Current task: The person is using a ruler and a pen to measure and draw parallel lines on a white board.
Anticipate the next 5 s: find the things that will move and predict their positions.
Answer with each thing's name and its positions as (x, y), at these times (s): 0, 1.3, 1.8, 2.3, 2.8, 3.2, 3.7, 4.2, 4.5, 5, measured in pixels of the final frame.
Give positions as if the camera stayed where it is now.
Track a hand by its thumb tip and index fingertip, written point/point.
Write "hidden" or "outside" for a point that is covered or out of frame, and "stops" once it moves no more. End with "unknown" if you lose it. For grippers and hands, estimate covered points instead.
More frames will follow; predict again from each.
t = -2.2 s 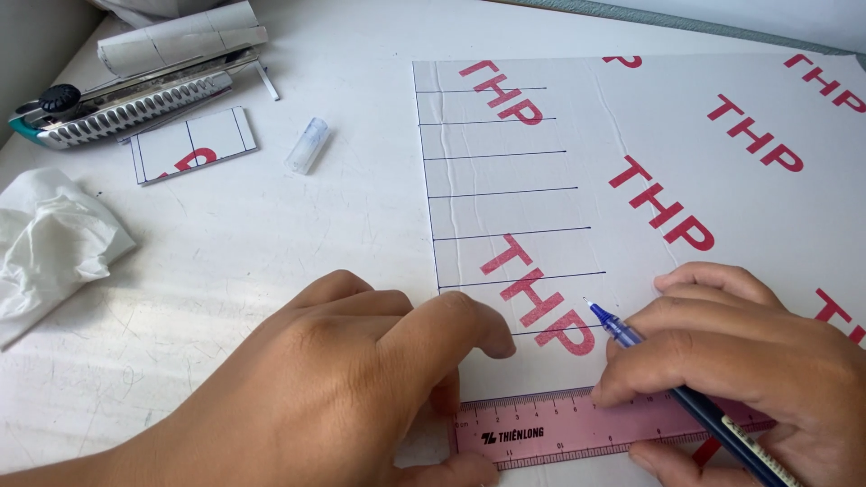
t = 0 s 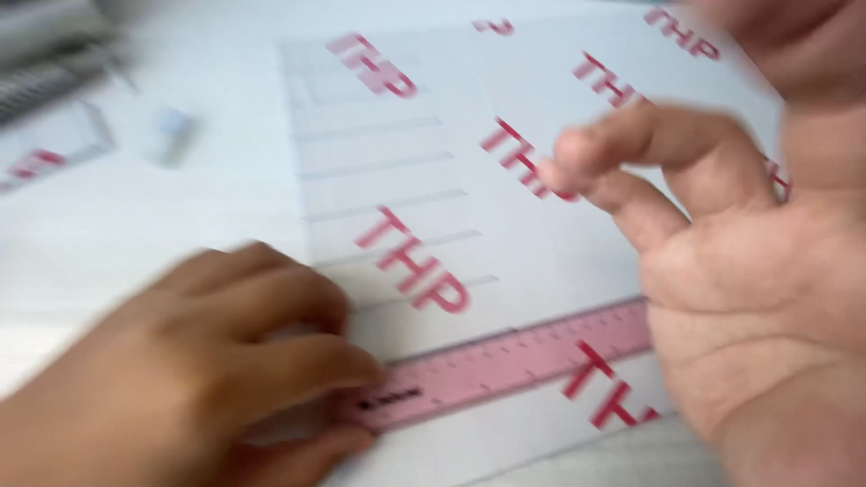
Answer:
pink plastic ruler: (629, 329) (589, 346) (567, 339) (586, 337) (579, 337) (579, 337) (579, 339) (578, 342) (584, 337) (588, 336)
blue pen: hidden (528, 357) (535, 342) (555, 337) (594, 328) (589, 333) (597, 321) (599, 319) (593, 323) (580, 326)
left hand: (365, 425)/(370, 368) (334, 430)/(292, 425) (318, 425)/(279, 419) (324, 418)/(258, 430) (322, 419)/(230, 445) (317, 421)/(267, 417) (340, 431)/(271, 390) (346, 435)/(235, 416) (340, 428)/(246, 408) (332, 427)/(255, 397)

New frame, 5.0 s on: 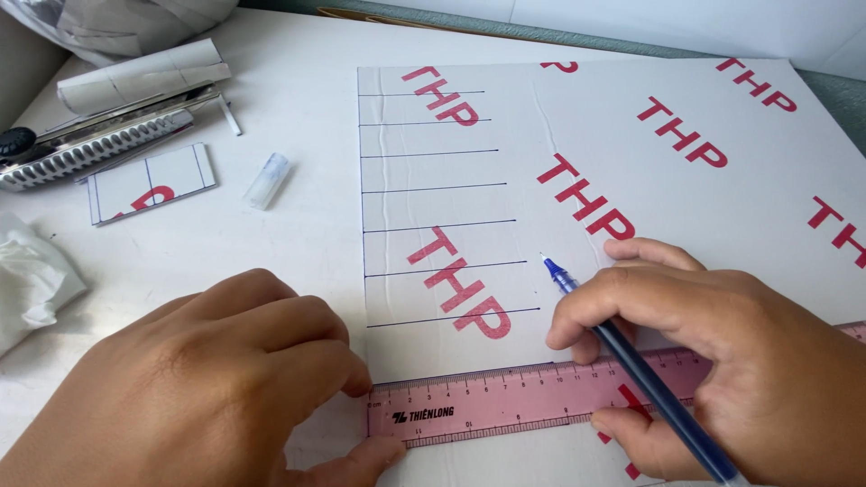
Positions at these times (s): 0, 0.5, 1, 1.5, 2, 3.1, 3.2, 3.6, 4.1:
blue pen: (643, 372) (645, 371) (668, 364) (667, 361) (663, 367) (649, 383) (649, 382) (643, 379) (642, 377)
left hand: (403, 434)/(343, 398) (404, 433)/(347, 398) (421, 438)/(352, 381) (414, 439)/(350, 393) (407, 442)/(374, 381) (398, 446)/(426, 408) stops
right hand: (595, 420)/(567, 352) (595, 422)/(570, 354) (613, 415)/(588, 343) (613, 415)/(586, 338) (612, 420)/(583, 340) (595, 428)/(569, 360) (595, 430)/(568, 361) (604, 428)/(565, 359) (603, 428)/(570, 362)

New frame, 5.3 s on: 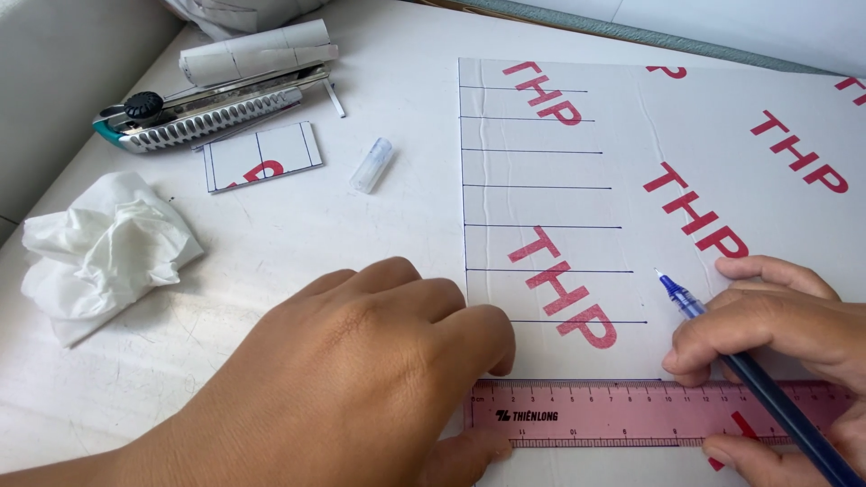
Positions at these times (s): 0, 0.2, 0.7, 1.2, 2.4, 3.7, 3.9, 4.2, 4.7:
pink plastic ruler: (751, 411) (757, 413) (755, 415) (762, 424) (750, 414) (714, 404) (708, 402) (712, 401) (729, 406)
blue pen: (767, 391) (772, 395) (766, 395) (804, 409) (805, 198) (766, 228) (758, 227) (756, 226) (753, 205)
left hand: (491, 452)/(460, 376) (489, 450)/(446, 379) (492, 433)/(502, 431) (498, 429)/(472, 431) (497, 420)/(498, 414) (492, 428)/(407, 388) (504, 429)/(405, 389) (493, 429)/(407, 389) (503, 424)/(539, 397)
right hand: (695, 448)/(679, 365) (697, 442)/(681, 366) (695, 447)/(677, 369) (705, 442)/(677, 352) (710, 227)/(687, 228) (681, 257)/(658, 260) (678, 258)/(656, 261) (672, 257)/(652, 259) (669, 240)/(647, 243)

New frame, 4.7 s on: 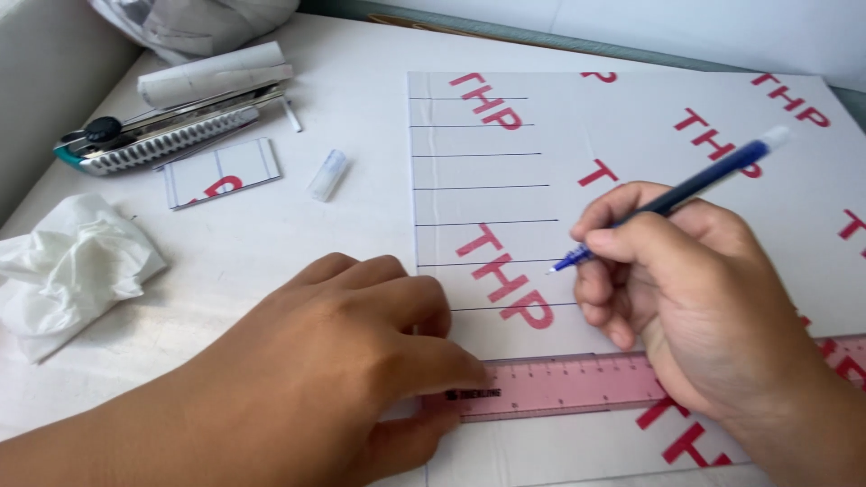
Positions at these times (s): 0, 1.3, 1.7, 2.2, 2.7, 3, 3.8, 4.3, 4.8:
pink plastic ruler: (649, 379) (665, 365) (662, 364) (661, 363) (659, 364) (659, 365) (676, 396) (702, 408) (705, 300)
blue pen: (670, 200) (619, 258) (610, 257) (609, 259) (609, 257) (608, 259) (685, 206) (680, 406) (705, 291)
left hand: (459, 413)/(490, 385) (461, 392)/(471, 382) (460, 394)/(460, 385) (459, 397)/(461, 387) (460, 398)/(459, 387) (461, 397)/(462, 387) (446, 418)/(482, 392) (464, 436)/(479, 391) (450, 437)/(462, 234)
right hand: (604, 235)/(586, 239) (522, 318)/(531, 336) (524, 316)/(529, 332) (524, 318)/(528, 339) (523, 314)/(528, 333) (522, 319)/(526, 336) (597, 219)/(561, 231) (610, 426)/(582, 376) (638, 304)/(634, 255)

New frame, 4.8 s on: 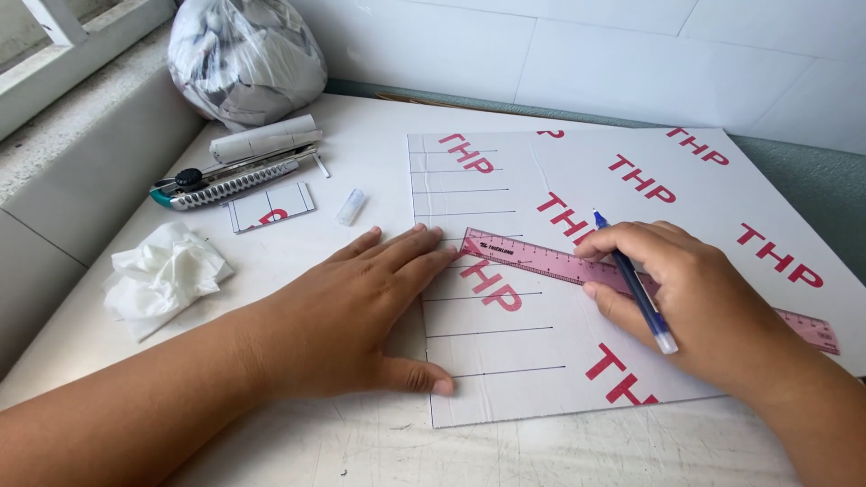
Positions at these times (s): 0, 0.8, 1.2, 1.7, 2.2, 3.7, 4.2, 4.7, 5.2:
pink plastic ruler: (636, 288) (618, 262) (602, 295) (590, 331) (590, 328) (592, 331) (608, 329) stops
blue pen: (635, 281) (609, 264) (605, 314) (592, 333) (591, 329) (594, 334) (627, 327) stops
white board with red THP print: (604, 253) (610, 277) (599, 273) stops
left hand: (450, 395)/(455, 245) (460, 443)/(460, 276) (442, 369)/(435, 290) (426, 397)/(408, 345) (422, 387)/(411, 345) (437, 373)/(434, 342) (442, 370)/(440, 362) stops
right hand: (590, 296)/(584, 259) (576, 280)/(555, 244) (567, 319)/(533, 296) (551, 367)/(541, 339) (544, 364)/(539, 342) (547, 369)/(540, 342) (580, 374)/(573, 330) (588, 373)/(570, 332) (592, 370)/(572, 332)

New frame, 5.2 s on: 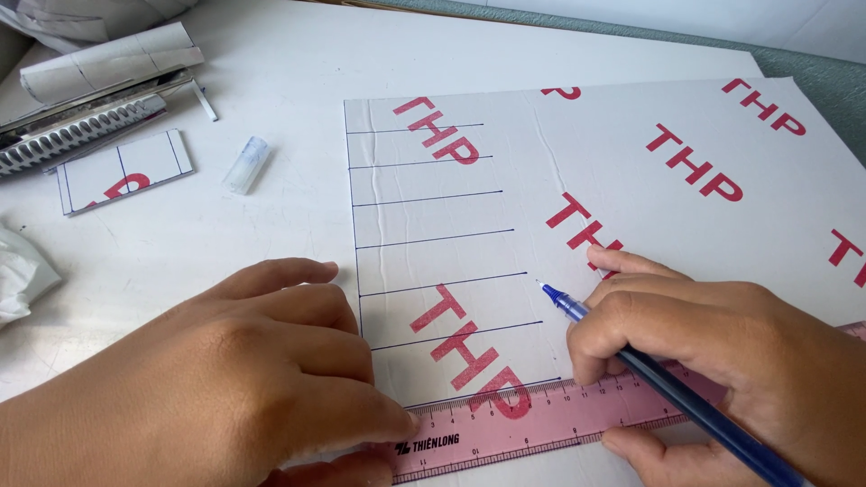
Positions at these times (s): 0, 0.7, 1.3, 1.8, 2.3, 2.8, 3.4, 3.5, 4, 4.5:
blue pen: (670, 387) (672, 390) (683, 392) (684, 365) (678, 364) stops
left hand: (393, 467)/(394, 432) (405, 475)/(399, 433) (402, 476)/(383, 448) (407, 473)/(355, 426) (403, 472)/(363, 424) (401, 469)/(370, 416) (410, 475)/(367, 425) (409, 473)/(368, 425) (411, 469)/(372, 428) (409, 460)/(371, 410)
right hand: (611, 432)/(589, 387) (606, 434)/(590, 389) (610, 425)/(597, 386) (626, 428)/(611, 385) (622, 426)/(601, 384) (617, 428)/(604, 391) (614, 429)/(603, 393) (615, 429)/(603, 392) (619, 429)/(603, 387) (611, 418)/(593, 377)

